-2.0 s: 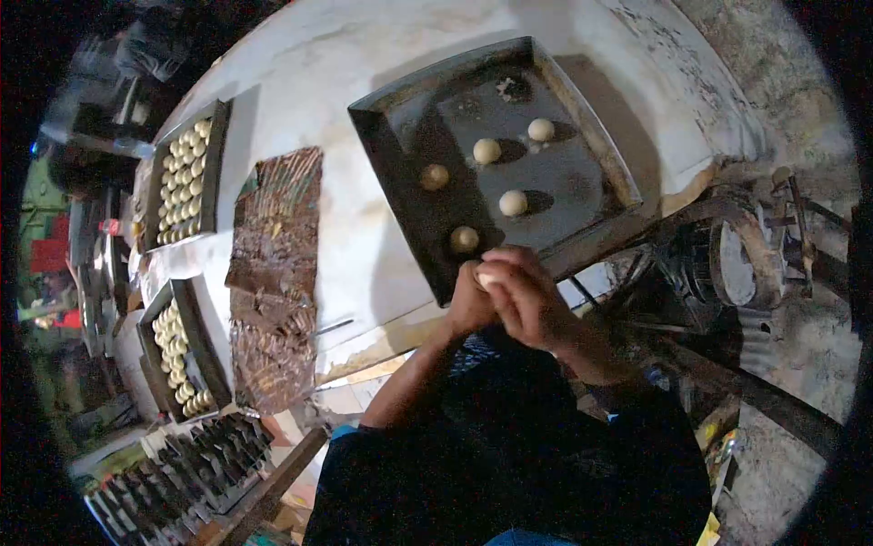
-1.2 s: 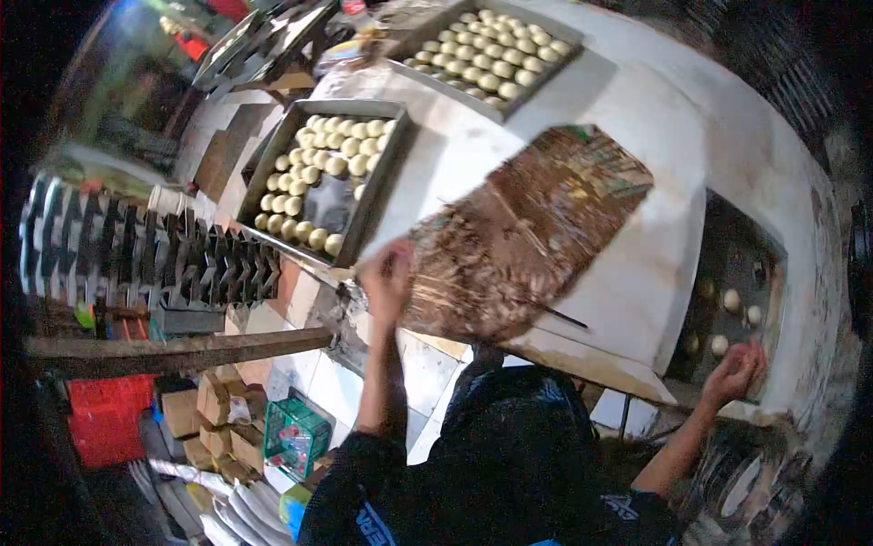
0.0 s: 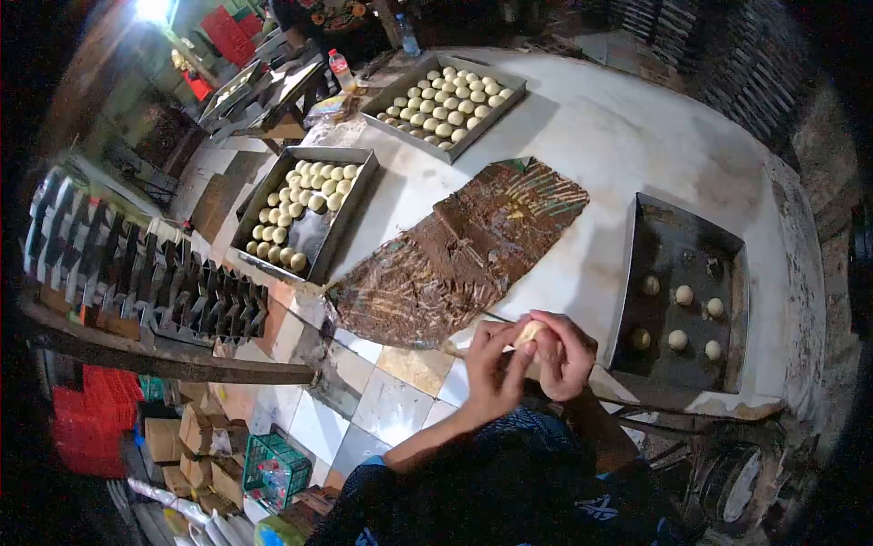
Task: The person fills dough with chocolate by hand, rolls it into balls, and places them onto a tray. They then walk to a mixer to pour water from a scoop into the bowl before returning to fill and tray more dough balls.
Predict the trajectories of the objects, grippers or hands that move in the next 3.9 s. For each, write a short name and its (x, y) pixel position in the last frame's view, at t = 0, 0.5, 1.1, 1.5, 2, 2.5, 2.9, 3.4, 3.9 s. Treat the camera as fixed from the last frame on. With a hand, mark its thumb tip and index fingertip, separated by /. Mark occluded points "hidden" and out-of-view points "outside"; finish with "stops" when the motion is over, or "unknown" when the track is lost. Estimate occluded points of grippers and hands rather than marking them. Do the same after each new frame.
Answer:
pale dough ball: (532, 336) (366, 409) (362, 339) (395, 313) (406, 306) (309, 398) (319, 451) (415, 412) (593, 328)
thin metal utensil: (496, 317) (496, 317) (481, 304) (468, 306) (484, 309) (501, 323) stops
left hand: (529, 343)/(516, 309) (361, 405)/(382, 397) (350, 335)/(358, 316) (384, 308)/(395, 303) (386, 301)/(402, 293) (309, 412)/(304, 371) (333, 458)/(306, 440) (424, 428)/(396, 383) (612, 318)/(609, 324)
right hand: (537, 332)/(536, 308) (364, 383)/(368, 374) (490, 316)/(478, 295) (473, 308)/(473, 313) (479, 315)/(473, 297) (311, 398)/(309, 387) (308, 472)/(304, 455) (436, 434)/(429, 422) (633, 322)/(637, 301)

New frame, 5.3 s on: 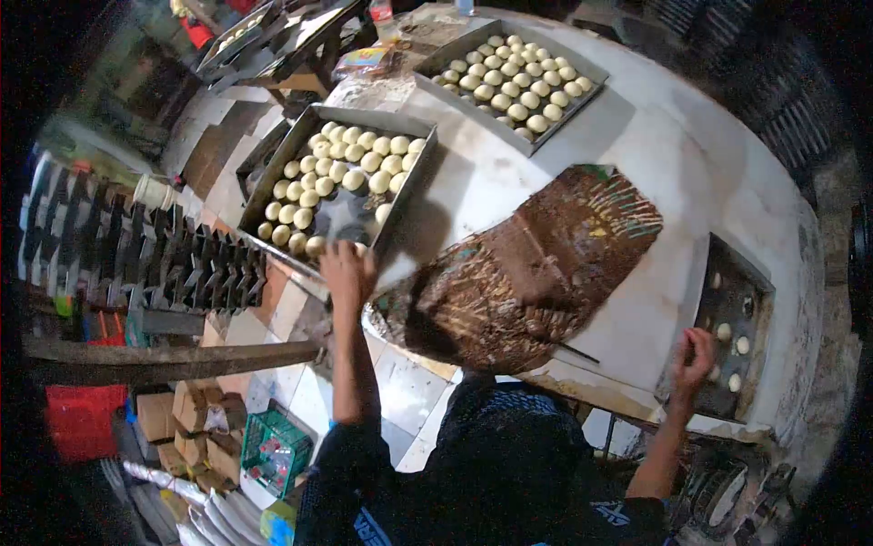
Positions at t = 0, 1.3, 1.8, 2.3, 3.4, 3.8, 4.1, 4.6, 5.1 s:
pale dough ball: (316, 247) (455, 401) (477, 373) (473, 338) (415, 438) (398, 504) (449, 509) (680, 425) (708, 353)
left hand: (369, 247)/(352, 245) (447, 452)/(465, 435) (475, 401)/(487, 372) (491, 345)/(492, 324) (417, 500)/(386, 442) (416, 523)/(388, 519) (421, 544)/(455, 515) (730, 445)/(733, 394) (704, 361)/(706, 352)
right hand: (683, 335)/(686, 329) (469, 432)/(469, 417) (576, 353)/(576, 334) (590, 342)/(583, 330) (431, 489)/(428, 482) (401, 539)/(398, 528) (464, 539)/(470, 528) (708, 432)/(721, 421) (729, 353)/(728, 345)

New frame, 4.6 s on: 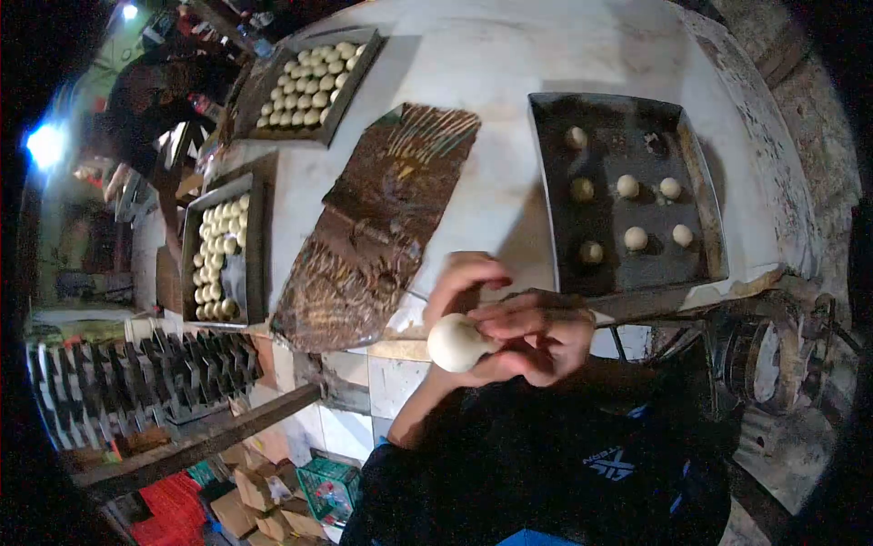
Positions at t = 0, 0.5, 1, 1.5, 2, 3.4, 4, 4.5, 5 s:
pale dough ball: (456, 343) (578, 221) (616, 141) stops
pale dough ball: (228, 308) (228, 308) (228, 308) (227, 306) (284, 265) (338, 395) (322, 326) (343, 302) (277, 396)
thin metal utensil: (412, 293) (412, 293) (412, 293) (412, 293) (412, 293) (414, 289) (408, 266) (404, 276) (432, 291)
left hand: (537, 358)/(501, 274) (591, 232)/(590, 221) (451, 238)/(443, 226) (214, 302)/(214, 308) (274, 276)/(255, 264) (305, 407)/(327, 387) (299, 328)/(310, 312) (317, 304)/(331, 294) (293, 414)/(262, 397)
right hand: (501, 342)/(491, 324) (592, 207)/(588, 198) (601, 154)/(612, 124) (550, 181)/(558, 166) (393, 239)/(397, 231) (414, 298)/(407, 280) (424, 271)/(415, 259) (422, 287)/(403, 270) (276, 417)/(267, 401)

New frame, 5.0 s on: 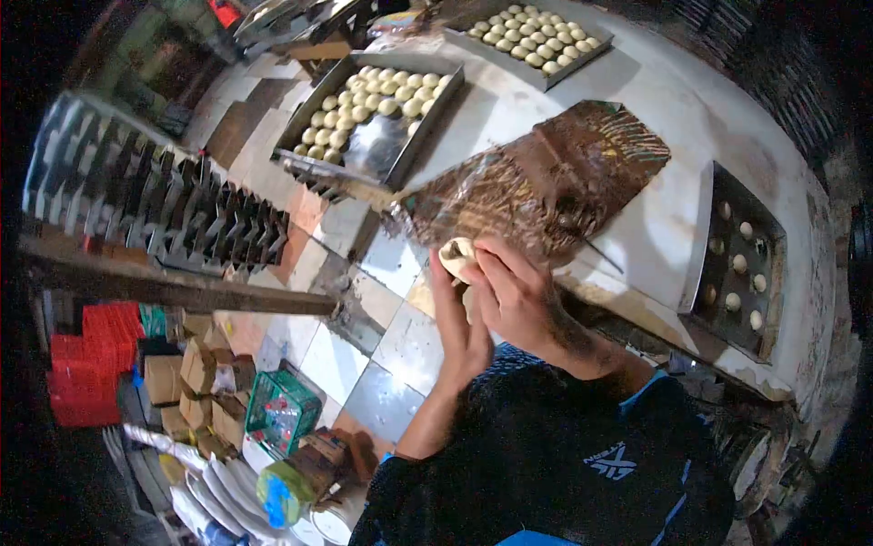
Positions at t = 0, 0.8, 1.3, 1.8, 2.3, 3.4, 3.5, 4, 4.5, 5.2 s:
pale dough ball: (458, 258) (424, 456) (777, 321) (758, 277) (762, 243) stops
pale dough ball: (333, 157) hidden hidden hidden hidden (367, 149) (430, 132) (675, 211) (593, 287) (491, 290)
thin metal utensil: (600, 255) (600, 255) (600, 255) (600, 255) (600, 255) (600, 255) (600, 255) hidden hidden (588, 240)
left hand: (478, 287)/(435, 249) (415, 447)/(459, 407) (760, 357)/(761, 279) (735, 287)/(730, 286) (652, 242)/(650, 230) (368, 140)/(360, 137) (436, 136)/(426, 117) (684, 219)/(676, 192) (619, 291)/(604, 266) (474, 285)/(497, 266)
right hand: (468, 276)/(475, 250) (465, 441)/(470, 424) (741, 348)/(757, 331) (759, 281)/(757, 269) (756, 247)/(763, 238) (763, 216)/(765, 219) (738, 208)/(737, 210) (690, 228)/(699, 192) (597, 267)/(593, 256) (603, 247)/(602, 228)

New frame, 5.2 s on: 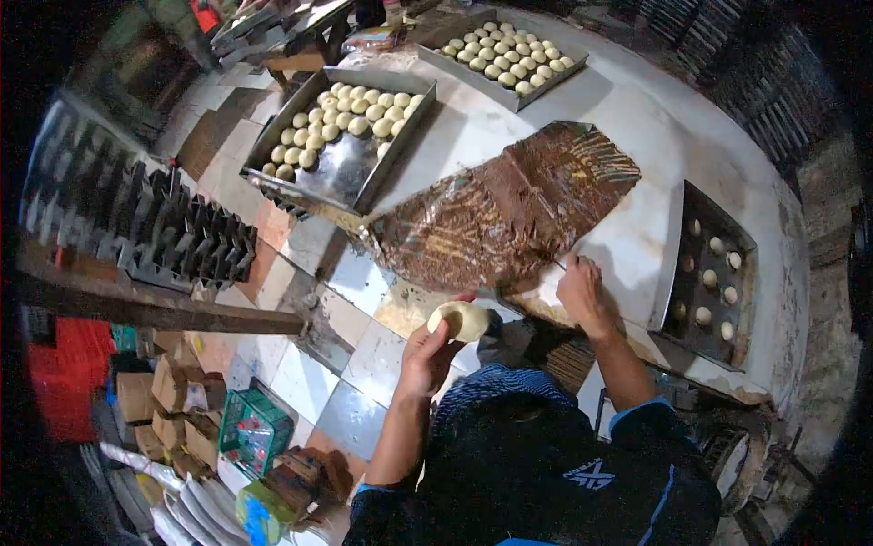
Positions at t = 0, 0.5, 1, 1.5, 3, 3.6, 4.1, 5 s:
pale dough ball: (460, 321) (467, 236) (504, 241) (448, 276) (652, 279) (339, 375) (232, 346) hidden
thin metal utensil: (557, 263) (548, 245) (547, 245) (570, 275) stops
dark metal baking tray with round marks: hidden hidden hidden hidden hidden hidden (167, 204) (263, 143)
left hand: (443, 319)/(465, 297) (458, 232)/(463, 218) (489, 230)/(500, 230) (470, 300)/(427, 262) (688, 263)/(667, 267) (373, 359)/(367, 353) (238, 320)/(238, 333) unknown
right hand: (571, 270)/(570, 252) (567, 253)/(559, 247) (566, 263)/(559, 243) (454, 295)/(465, 269) (666, 293)/(666, 288) (344, 399)/(315, 370) (212, 285)/(210, 273) unknown

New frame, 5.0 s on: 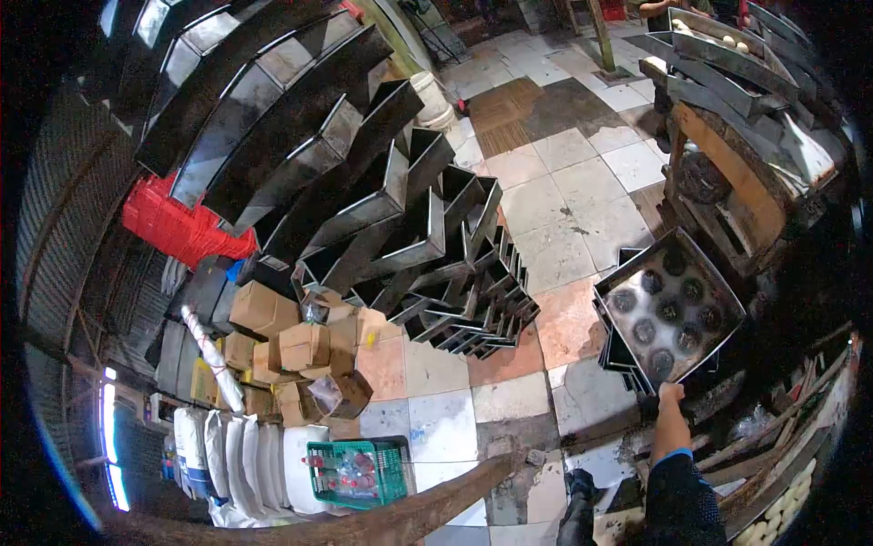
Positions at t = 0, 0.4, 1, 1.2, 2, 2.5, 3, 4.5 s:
dark metal baking tray with round marks: (688, 339) (678, 280) hidden hidden hidden hidden hidden hidden

